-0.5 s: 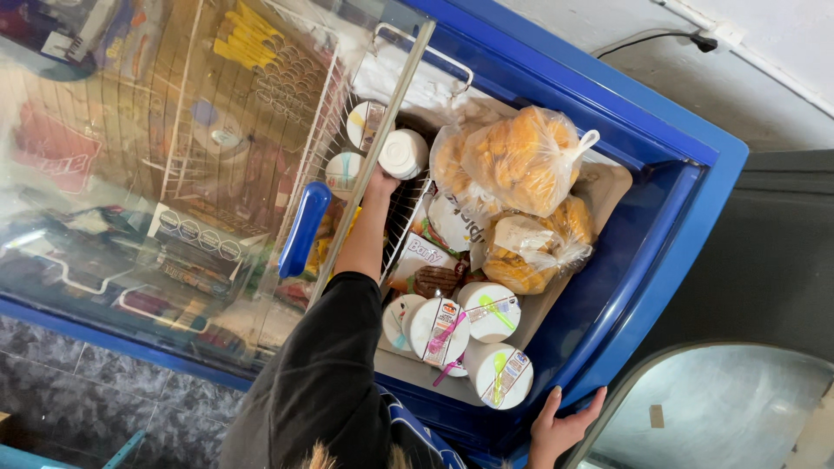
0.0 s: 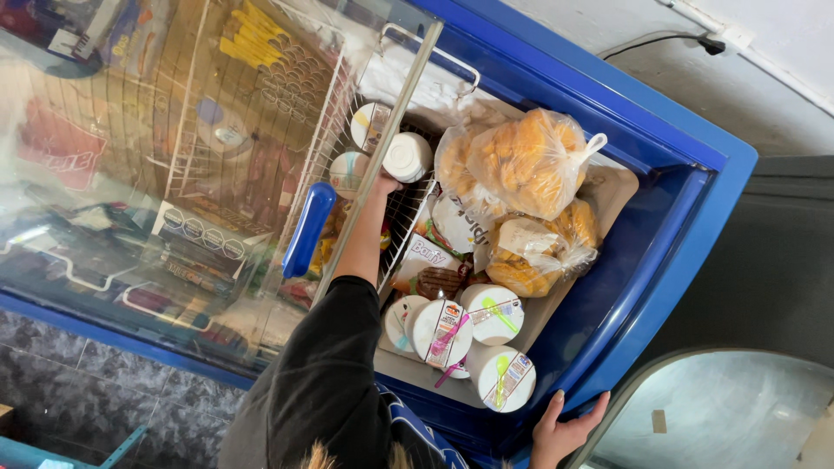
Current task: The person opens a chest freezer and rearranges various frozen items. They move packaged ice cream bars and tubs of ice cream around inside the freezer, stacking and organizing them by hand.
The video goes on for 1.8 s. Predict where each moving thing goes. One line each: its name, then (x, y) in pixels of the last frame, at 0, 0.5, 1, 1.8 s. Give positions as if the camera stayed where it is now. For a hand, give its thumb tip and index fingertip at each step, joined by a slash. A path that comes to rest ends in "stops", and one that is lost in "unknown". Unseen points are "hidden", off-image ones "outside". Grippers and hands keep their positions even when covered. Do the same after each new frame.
left hand: (383, 148)/(403, 152) (380, 161)/(387, 164) (406, 148)/(394, 139) (395, 124)/(363, 104)

